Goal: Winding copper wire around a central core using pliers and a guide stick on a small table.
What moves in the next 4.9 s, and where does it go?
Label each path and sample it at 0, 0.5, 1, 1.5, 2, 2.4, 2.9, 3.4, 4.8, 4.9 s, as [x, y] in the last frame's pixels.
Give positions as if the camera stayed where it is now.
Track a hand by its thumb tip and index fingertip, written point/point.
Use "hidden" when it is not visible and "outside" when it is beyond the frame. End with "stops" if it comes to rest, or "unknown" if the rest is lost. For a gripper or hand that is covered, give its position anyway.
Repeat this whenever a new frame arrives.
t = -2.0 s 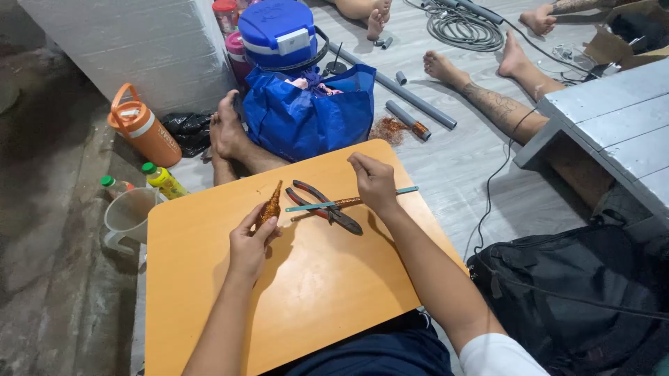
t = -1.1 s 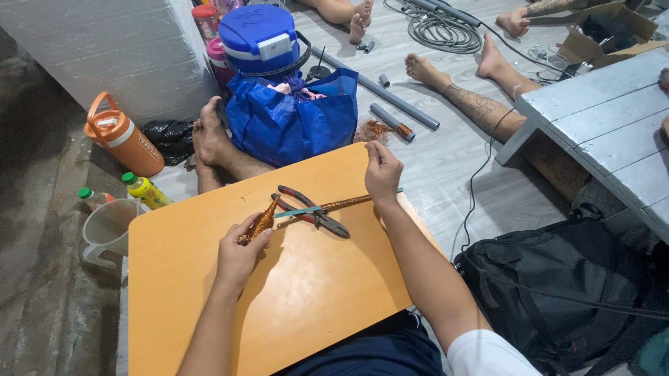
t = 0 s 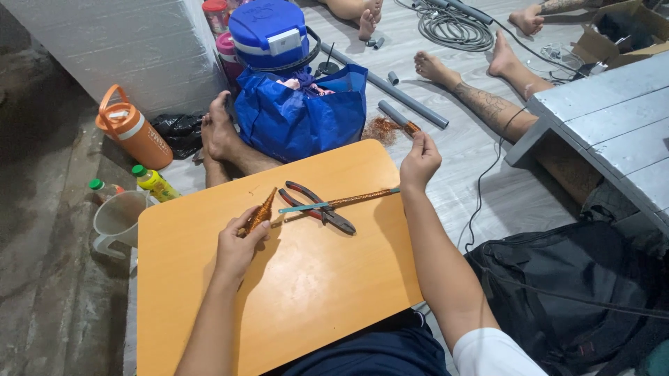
spindle-shaped copper wire coil: [261, 214] [259, 212] [270, 217] [280, 223] [271, 218] [261, 213] [262, 213] [262, 213] [268, 216] [268, 217]
left hand: [267, 223]/[256, 207] [266, 222]/[251, 202] [278, 226]/[264, 206] [286, 234]/[275, 209] [277, 228]/[265, 207] [265, 223]/[252, 205] [268, 222]/[256, 206] [269, 223]/[257, 207] [273, 225]/[262, 207] [274, 227]/[262, 208]
right hand: [421, 133]/[413, 132] [381, 145]/[378, 142] [289, 217]/[288, 188] [304, 207]/[301, 208] [342, 160]/[335, 157] [373, 144]/[367, 144] [351, 153]/[355, 172] [344, 158]/[343, 164] [323, 173]/[330, 143] [338, 161]/[355, 130]

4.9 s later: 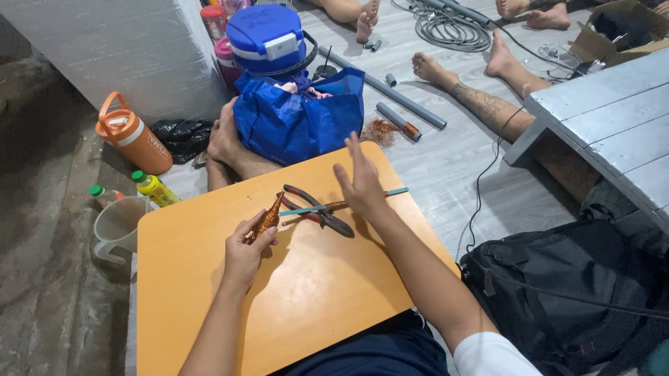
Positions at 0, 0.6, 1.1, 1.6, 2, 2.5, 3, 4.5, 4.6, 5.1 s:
right hand: [336, 163]/[352, 132] [338, 162]/[337, 158] [341, 164]/[338, 166] [337, 179]/[334, 180] [333, 167]/[343, 162] [308, 201]/[313, 172] [292, 216]/[288, 208] [296, 227]/[289, 223] [301, 220]/[292, 218] [295, 220]/[292, 212]

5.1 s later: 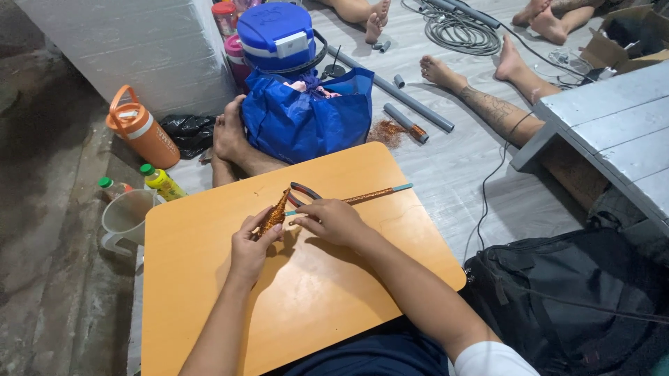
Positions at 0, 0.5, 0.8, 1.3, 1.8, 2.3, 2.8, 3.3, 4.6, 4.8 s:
spindle-shaped copper wire coil: [274, 217] [284, 223] [289, 229] [272, 214] [249, 212] [257, 213] [306, 243] [309, 247] [310, 251] [283, 231]
left hand: [279, 226]/[269, 206] [291, 237]/[284, 212] [292, 242]/[289, 217] [274, 224]/[267, 206] [248, 214]/[245, 204] [266, 219]/[249, 204] [316, 256]/[315, 233] [318, 261]/[315, 232] [316, 266]/[314, 236] [298, 240]/[283, 214]
right hand: [300, 218]/[298, 210] [298, 235]/[301, 228] [306, 217]/[302, 209] [319, 184]/[314, 184] [319, 211]/[301, 209] [296, 241]/[291, 244] [311, 214]/[295, 214] [313, 215]/[304, 209] [310, 223]/[301, 219] [305, 235]/[297, 231]

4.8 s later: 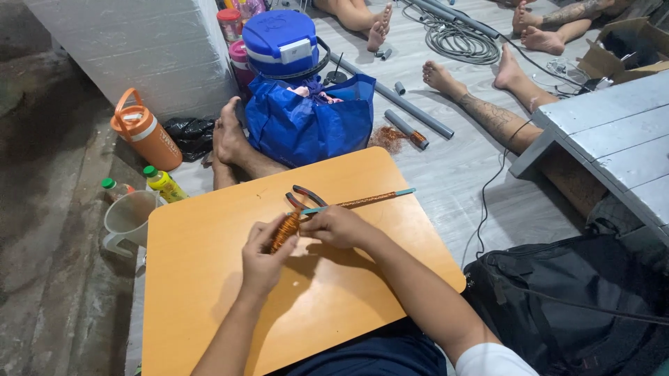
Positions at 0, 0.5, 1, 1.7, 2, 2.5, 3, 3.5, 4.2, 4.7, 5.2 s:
spindle-shaped copper wire coil: [284, 232] [304, 244] [289, 232] [312, 256] [293, 234] [301, 246] [278, 222] [301, 249] [275, 225] [313, 261] [276, 225]
left hand: [300, 241]/[285, 216] [309, 258]/[308, 227] [304, 241]/[291, 217] [316, 270]/[320, 243] [308, 247]/[297, 221] [308, 255]/[309, 231] [290, 232]/[274, 209] [308, 262]/[309, 237] [285, 233]/[272, 212] [318, 275]/[317, 248] [287, 237]/[270, 225]
right hand: [306, 236]/[299, 232] [308, 232]/[302, 229] [308, 236]/[303, 235] [313, 220]/[306, 216] [308, 232]/[304, 229] [311, 225]/[303, 224] [306, 237]/[298, 233] [310, 226]/[304, 224] [298, 250]/[298, 250] [311, 222]/[303, 218] [301, 248]/[297, 250]

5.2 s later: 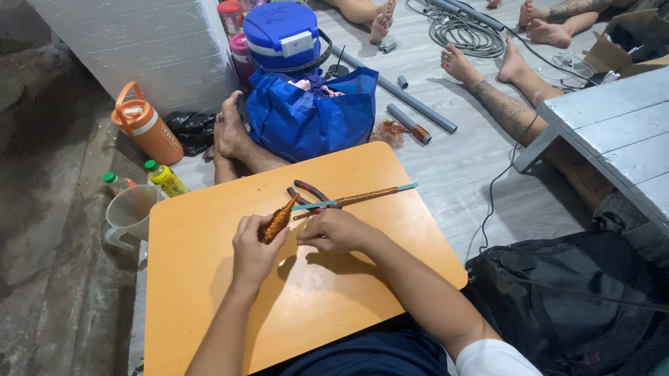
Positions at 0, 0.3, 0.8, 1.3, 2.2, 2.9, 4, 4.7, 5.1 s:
spindle-shaped copper wire coil: [278, 220] [297, 236] [298, 238] [290, 225] [283, 219] [304, 244] [287, 219] [284, 219] [280, 218]
left hand: [289, 232]/[271, 220] [310, 246]/[298, 228] [308, 252]/[292, 226] [301, 235]/[288, 216] [289, 230]/[272, 212] [308, 255]/[306, 235] [280, 221]/[285, 214] [288, 221]/[281, 216] [291, 221]/[280, 217]
right hand: [302, 243]/[299, 245] [314, 224]/[306, 225] [317, 224]/[307, 218] [308, 232]/[304, 234] [301, 234]/[301, 236] [309, 229]/[311, 230] [298, 230]/[293, 235] [297, 239]/[297, 245] [301, 237]/[298, 243]

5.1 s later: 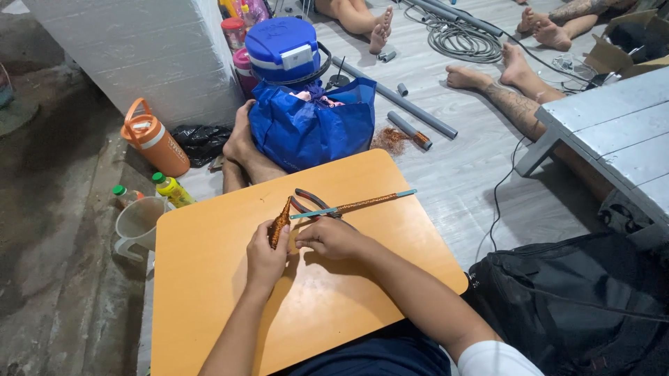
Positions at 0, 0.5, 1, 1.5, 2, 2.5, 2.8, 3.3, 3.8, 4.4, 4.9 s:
spindle-shaped copper wire coil: [279, 226] [270, 227] [273, 229] [273, 230] [274, 229] [273, 227] [262, 220] [280, 223] [286, 224] [282, 227] [276, 226]
left hand: [290, 228]/[280, 224] [280, 232]/[265, 228] [282, 235]/[266, 229] [283, 236]/[267, 224] [283, 237]/[269, 224] [283, 231]/[269, 221] [268, 221]/[261, 212] [286, 229]/[282, 216] [288, 228]/[286, 214] [278, 221]/[284, 218] [279, 226]/[277, 220]
right hand: [300, 243]/[297, 249] [301, 238]/[301, 243] [303, 243]/[301, 243] [305, 243]/[304, 240] [305, 247]/[305, 244] [310, 240]/[312, 237] [314, 238]/[317, 234] [299, 238]/[292, 215] [302, 230]/[303, 229] [303, 235]/[292, 237] [300, 241]/[291, 242]

